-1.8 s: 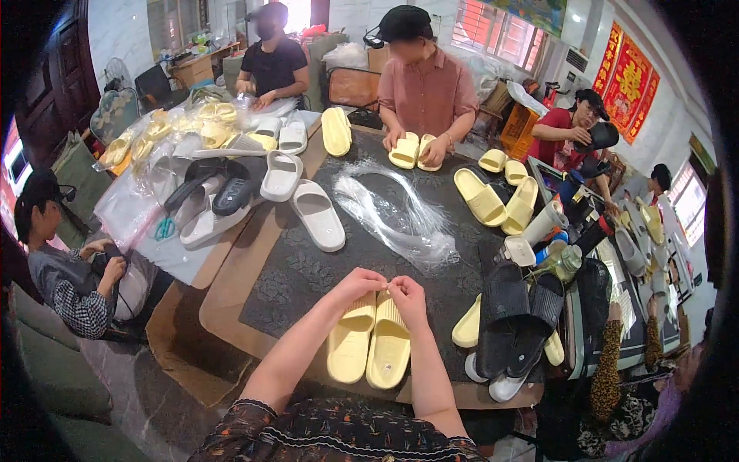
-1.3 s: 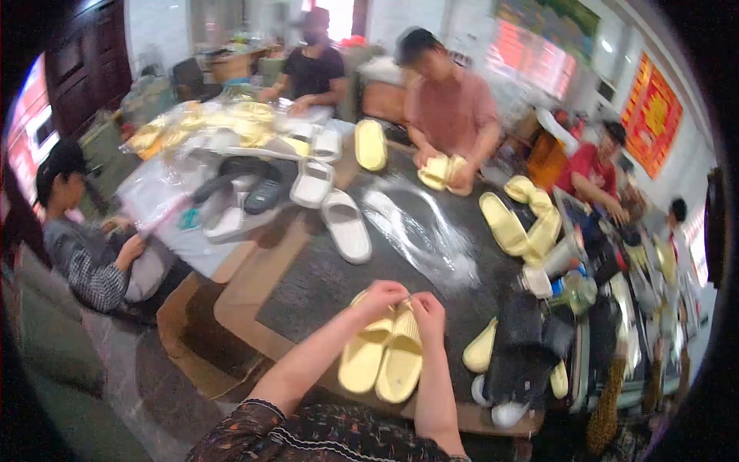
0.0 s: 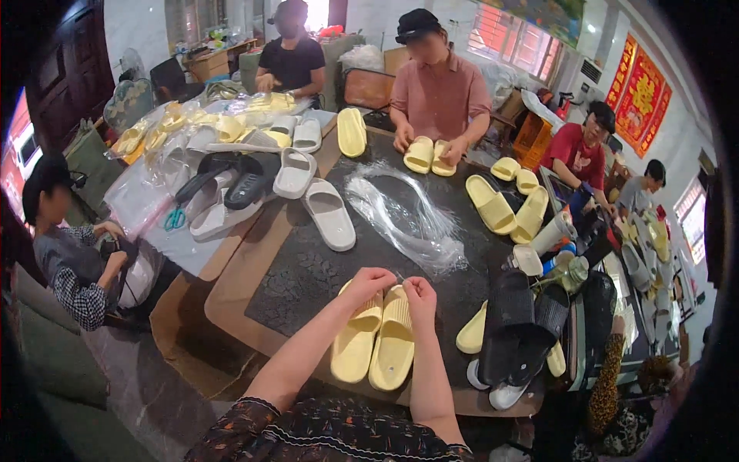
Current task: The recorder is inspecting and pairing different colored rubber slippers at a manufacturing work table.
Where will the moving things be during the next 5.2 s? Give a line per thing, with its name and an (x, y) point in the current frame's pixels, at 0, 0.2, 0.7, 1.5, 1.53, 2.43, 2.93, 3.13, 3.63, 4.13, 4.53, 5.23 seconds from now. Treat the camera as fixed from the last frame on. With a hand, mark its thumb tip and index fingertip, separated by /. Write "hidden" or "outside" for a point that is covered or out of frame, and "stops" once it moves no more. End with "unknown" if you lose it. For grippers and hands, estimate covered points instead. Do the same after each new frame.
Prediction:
yellow rubber slipper (left foot): (356, 335) (356, 335) (356, 335) (356, 335) (356, 335) (356, 332) (410, 332) (415, 343) (430, 347) (537, 314) (534, 306) (532, 313)
yellow rubber slipper (right foot): (393, 341) (393, 341) (393, 341) (403, 328) (401, 327) (401, 327) (468, 320) (472, 326) (483, 334) (573, 318) (562, 321) (559, 326)
light grey rubber slipper (right foot): (294, 173) (294, 173) (294, 173) (294, 173) (294, 173) (287, 151) (301, 231) (352, 256) (409, 321) (409, 321) (409, 321) (397, 348)
light grey rubber slipper (left foot): (242, 148) (242, 148) (242, 148) (242, 148) (242, 148) (252, 225) (266, 287) (297, 283) (339, 297) (337, 302) (341, 306) (350, 350)
left hand: (394, 280)/(396, 284) (393, 277)/(395, 281) (382, 266)/(386, 270) (331, 229)/(322, 227) (317, 215)/(305, 216) (284, 225)/(288, 207) (330, 310)/(327, 287) (357, 348)/(360, 335) (369, 374)/(370, 370) (338, 300)/(332, 265) (343, 305)/(336, 267) (369, 315)/(361, 298)
right hand: (405, 282)/(404, 282) (401, 283)/(401, 283) (410, 292)/(413, 293) (377, 330)/(390, 334) (376, 329)/(389, 334) (377, 330)/(387, 332) (431, 350)/(447, 336) (439, 354)/(455, 337) (454, 361)/(462, 357) (556, 323)/(561, 327) (534, 323)/(546, 316) (414, 342)/(420, 320)

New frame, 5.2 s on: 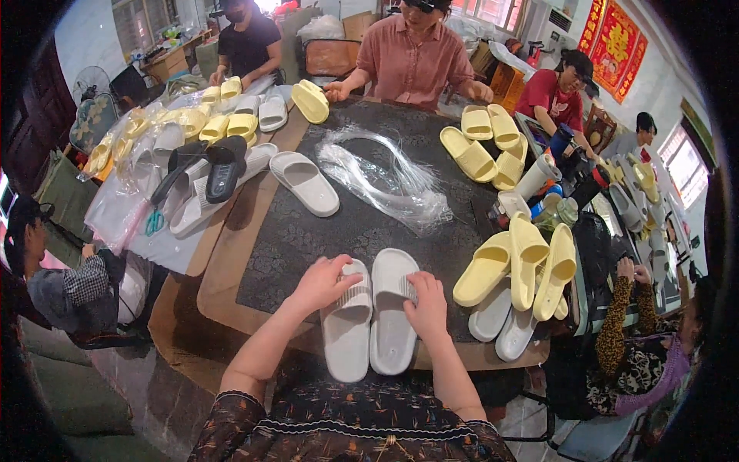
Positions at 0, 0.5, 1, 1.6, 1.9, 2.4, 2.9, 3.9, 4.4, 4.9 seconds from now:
light grey rubber slipper (right foot): (393, 311) (394, 321) stops
left hand: (359, 280)/(349, 265) (371, 274)/(368, 272) (373, 254)/(371, 253) (373, 255)/(374, 253) (375, 256)/(375, 253) (373, 258)/(371, 255) (377, 262)/(374, 260) stops
right hand: (410, 302)/(412, 279) (412, 314)/(414, 292) (381, 258)/(382, 259) (388, 259)/(387, 259) (387, 261)/(388, 260) (391, 257)/(391, 258) (387, 260)/(388, 262) (386, 260)/(388, 261) (394, 255)/(394, 257) (385, 262)/(385, 262)

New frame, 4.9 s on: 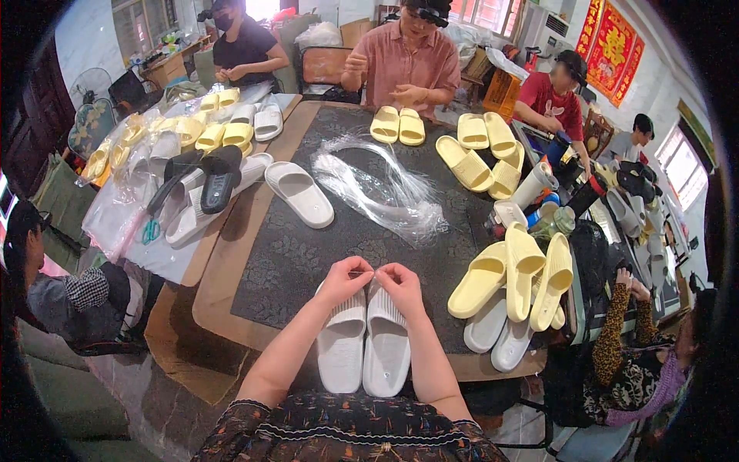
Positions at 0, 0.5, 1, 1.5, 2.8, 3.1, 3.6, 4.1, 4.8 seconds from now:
left hand: (371, 274)/(370, 273) (370, 274)/(367, 272) (371, 274)/(369, 273) (371, 274)/(369, 272) (373, 275)/(370, 275) (372, 273)/(369, 273) (370, 271)/(369, 271) (364, 264)/(364, 264) (214, 196)/(227, 201)
right hand: (379, 274)/(379, 274) (391, 265)/(390, 267) (380, 274)/(380, 275) (384, 270)/(384, 271) (381, 274)/(382, 274) (382, 271)/(383, 272) (392, 266)/(392, 267) (362, 331)/(375, 331) (359, 329)/(375, 331)

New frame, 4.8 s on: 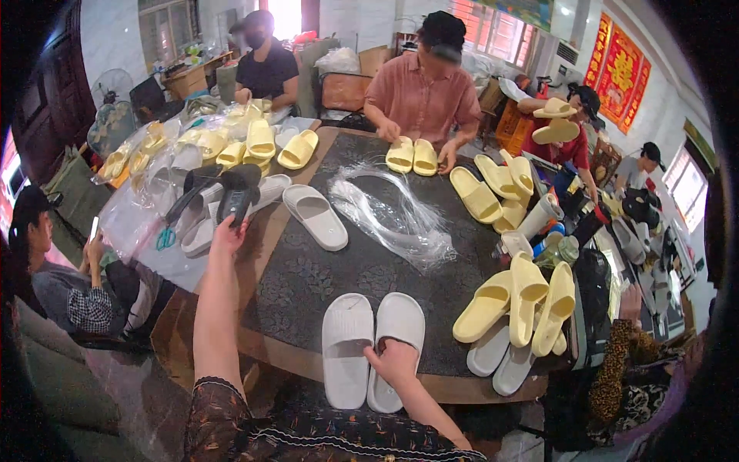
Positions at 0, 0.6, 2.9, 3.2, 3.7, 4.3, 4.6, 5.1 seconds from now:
light grey rubber slipper (right foot): (396, 346) (407, 344) (541, 307) stops
light grey rubber slipper (left foot): (348, 350) (360, 346) (505, 302) stops
black rubber slipper (right foot): (237, 196) (305, 236) (406, 328) (404, 332) (402, 344) stops
black rubber slipper (left foot): (192, 191) (259, 244) (360, 344) (356, 346) (358, 354) stops
left hand: (232, 210)/(244, 217) (277, 299)/(282, 296) (383, 300)/(375, 286) (387, 281)/(382, 280) (387, 289)/(385, 286) (381, 293)/(382, 284) (384, 293)/(382, 285) (383, 292)/(381, 290)
right hand: (366, 349)/(381, 352) (382, 350)/(396, 356) (450, 305)/(461, 295) (419, 298)/(424, 291) (403, 282)/(406, 281) (390, 295)/(393, 290) (396, 289)/(399, 290) (395, 290)/(396, 288)

